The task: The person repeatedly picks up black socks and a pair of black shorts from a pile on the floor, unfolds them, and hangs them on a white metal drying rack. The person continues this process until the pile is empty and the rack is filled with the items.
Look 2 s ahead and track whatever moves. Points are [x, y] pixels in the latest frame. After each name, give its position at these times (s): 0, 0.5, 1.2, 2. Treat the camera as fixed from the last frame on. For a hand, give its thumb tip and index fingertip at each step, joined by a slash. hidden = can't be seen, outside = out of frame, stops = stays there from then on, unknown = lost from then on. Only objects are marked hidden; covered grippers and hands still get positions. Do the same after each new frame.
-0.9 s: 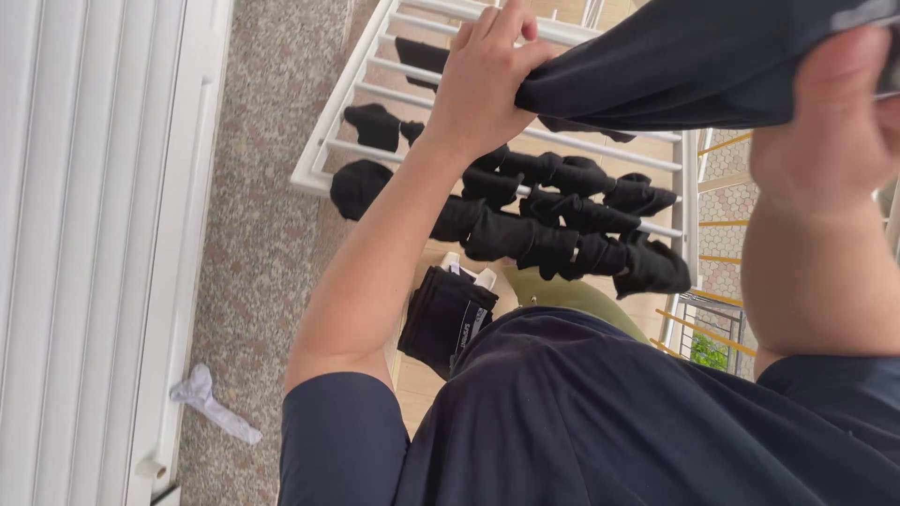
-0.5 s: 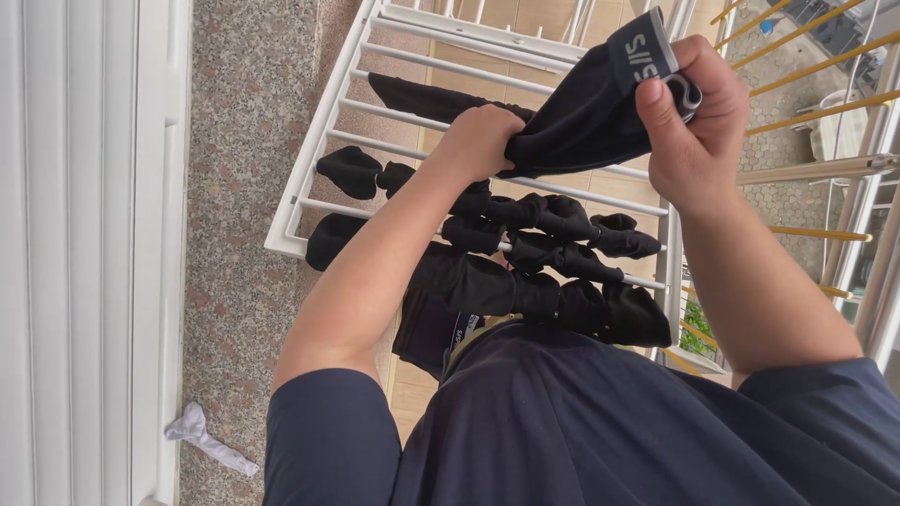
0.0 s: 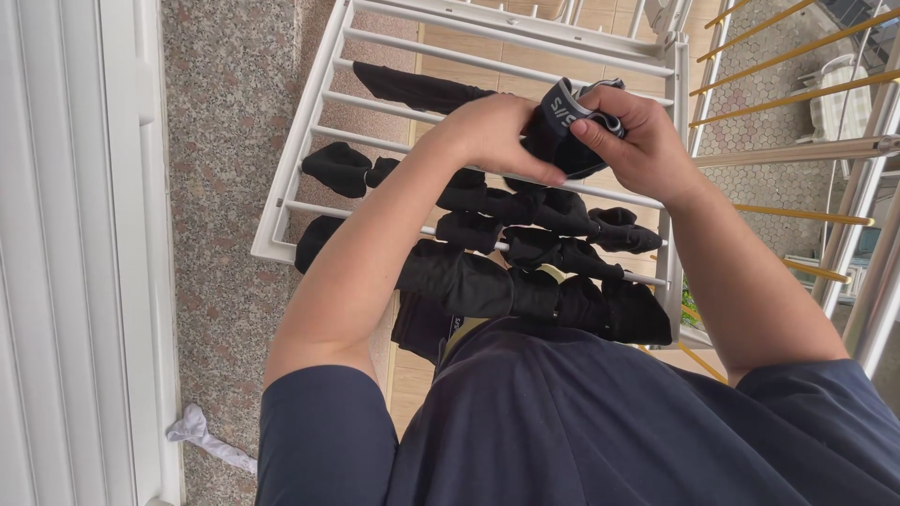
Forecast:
dark boxer shorts with grey logo waistband: [567, 134] [548, 160] [530, 127] [510, 135]
left hand: [557, 183]/[550, 140] [395, 137]/[409, 133] [418, 98]/[427, 101] [412, 131]/[421, 120]
right hand: [572, 124]/[574, 129] [665, 179]/[665, 159] [653, 143]/[632, 129] [584, 167]/[590, 151]

